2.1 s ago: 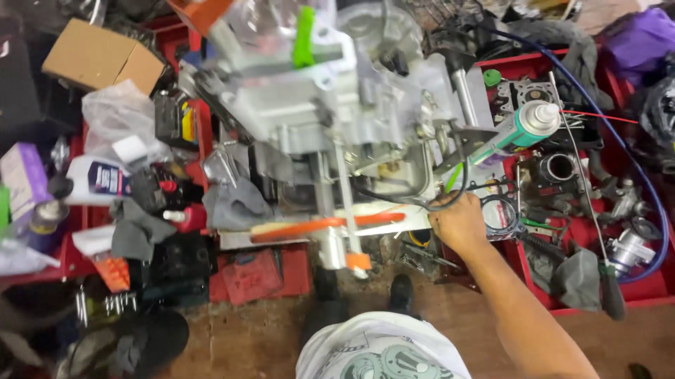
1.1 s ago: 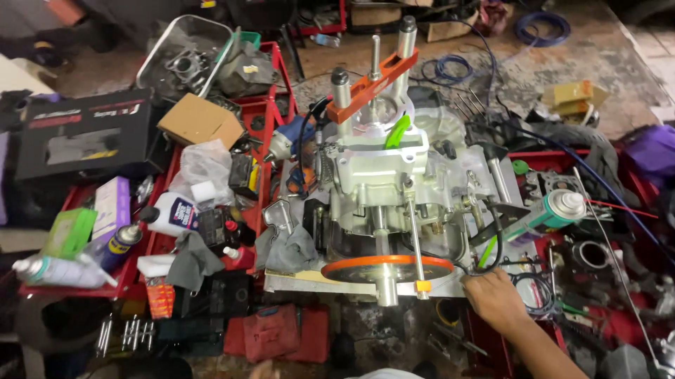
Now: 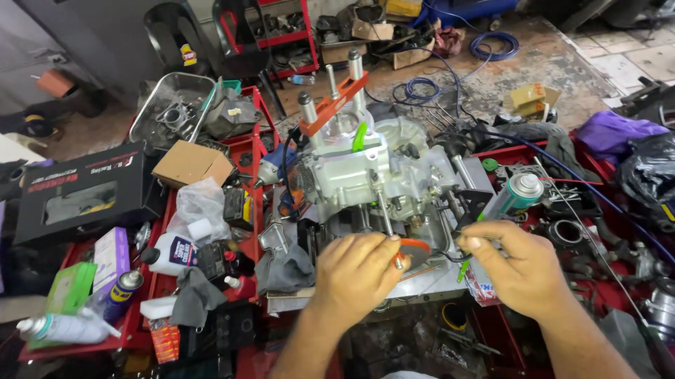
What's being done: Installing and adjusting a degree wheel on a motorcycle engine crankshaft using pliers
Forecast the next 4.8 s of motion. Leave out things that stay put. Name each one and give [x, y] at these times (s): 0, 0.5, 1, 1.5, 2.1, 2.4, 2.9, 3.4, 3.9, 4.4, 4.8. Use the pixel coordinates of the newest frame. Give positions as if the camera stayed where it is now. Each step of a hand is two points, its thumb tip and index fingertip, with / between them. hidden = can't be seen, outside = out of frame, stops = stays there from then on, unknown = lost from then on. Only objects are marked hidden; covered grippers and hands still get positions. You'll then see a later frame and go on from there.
small orange pointer clamp: [399, 257] [399, 257] [399, 257] [399, 257] [404, 240] [400, 240] [409, 237] [411, 239] [409, 238] [412, 234] [404, 237]
left hand: [404, 260]/[397, 243] [391, 178]/[387, 163] [389, 172]/[387, 169] [387, 173]/[385, 164] [404, 244]/[396, 248] [400, 245]/[396, 244] [399, 243]/[405, 228] [398, 233]/[397, 237] [405, 240]/[398, 243] [404, 240]/[393, 245] [398, 240]/[387, 239]
right hand: [474, 243]/[468, 235] [470, 277]/[465, 271] [452, 279]/[446, 267] [481, 256]/[485, 252] [426, 232]/[435, 213] [423, 227]/[435, 206] [422, 226]/[429, 215] [419, 226]/[429, 211] [412, 232]/[424, 226] [412, 228]/[427, 222] [404, 224]/[420, 223]

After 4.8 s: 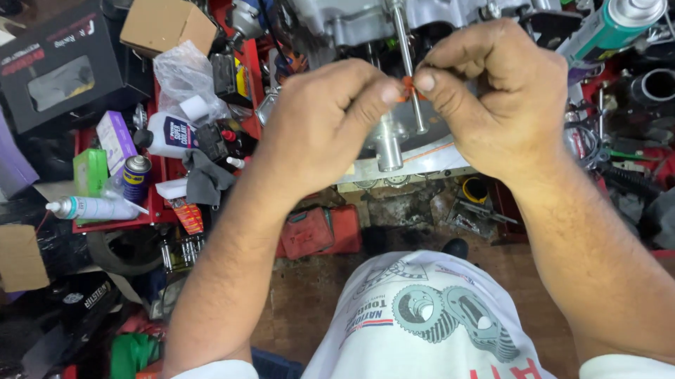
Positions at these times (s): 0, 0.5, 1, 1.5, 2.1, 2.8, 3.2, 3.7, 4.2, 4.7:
left hand: [399, 93]/[385, 95] [389, 94]/[395, 83] [395, 95]/[397, 85] [390, 98]/[397, 94] [402, 84]/[394, 99] [403, 85]/[403, 82] [400, 89]/[400, 86] [400, 80]/[400, 77] [401, 93]/[408, 79] [394, 88]/[359, 106]
right hand: [414, 69]/[442, 66] [412, 64]/[428, 67] [411, 88]/[427, 70] [417, 101]/[430, 72] [414, 91]/[435, 64] [414, 96]/[402, 68] [413, 89]/[423, 73] [416, 92]/[428, 86] [413, 99]/[425, 67] [412, 96]/[424, 72]

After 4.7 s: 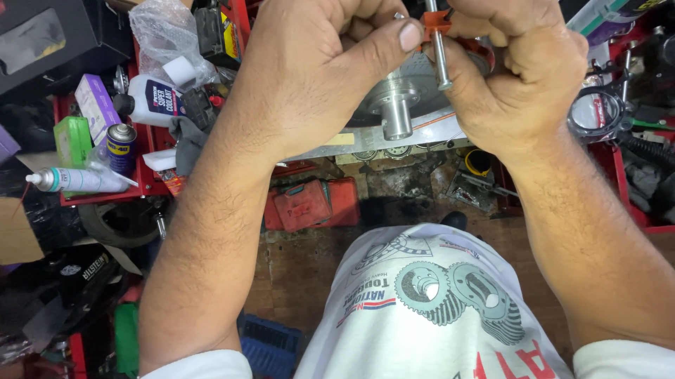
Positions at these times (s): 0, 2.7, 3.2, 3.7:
right hand: [436, 42]/[452, 12] [463, 17]/[460, 39] [458, 18]/[450, 34] [462, 22]/[440, 31]

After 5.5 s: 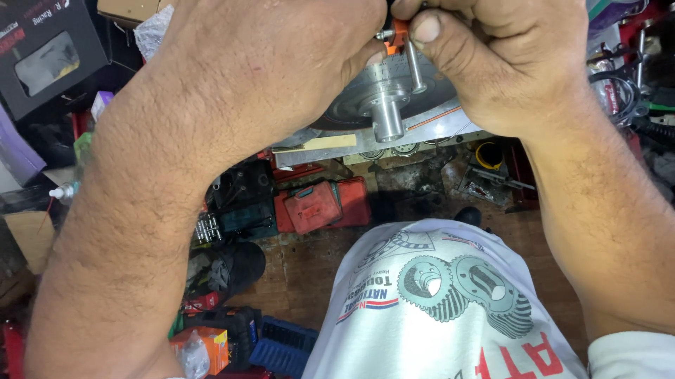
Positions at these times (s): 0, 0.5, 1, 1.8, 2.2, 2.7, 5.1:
left hand: [367, 50]/[324, 38] [279, 39]/[254, 32] [299, 63]/[278, 57] [310, 78]/[292, 72] [363, 54]/[333, 44] [377, 48]/[351, 54] unknown
right hand: [418, 18]/[402, 14] [420, 18]/[405, 16] [422, 19]/[402, 19] [424, 16]/[398, 18] [423, 21]/[406, 19] [419, 22]/[406, 15] [414, 25]/[405, 29]

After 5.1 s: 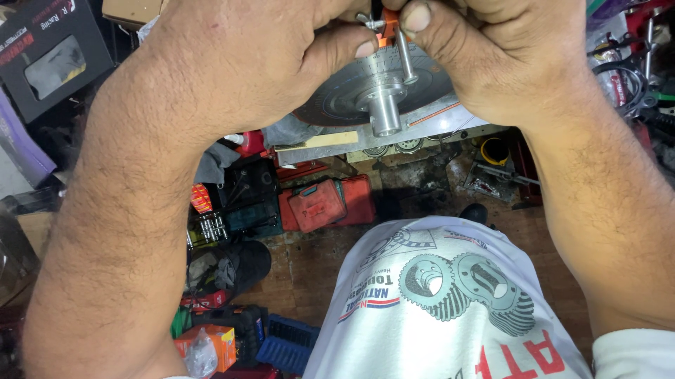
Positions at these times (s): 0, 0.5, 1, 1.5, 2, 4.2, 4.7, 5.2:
small orange pointer clamp: [387, 27] [390, 28] [384, 33] [573, 71] stops
right hand: [408, 12]/[400, 17] [410, 12]/[400, 16] [409, 14]/[395, 4] [506, 175]/[510, 150] [591, 317]/[592, 312] unknown

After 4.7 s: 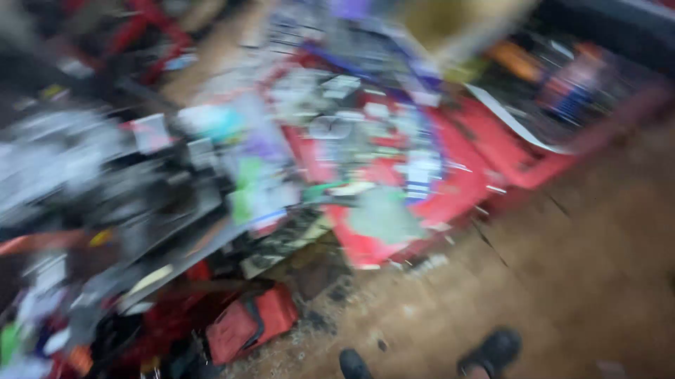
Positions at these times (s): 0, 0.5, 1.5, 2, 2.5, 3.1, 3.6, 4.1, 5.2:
green-handled pliers: hidden outside outside outside outside outside [202, 256] [197, 320] [141, 341]

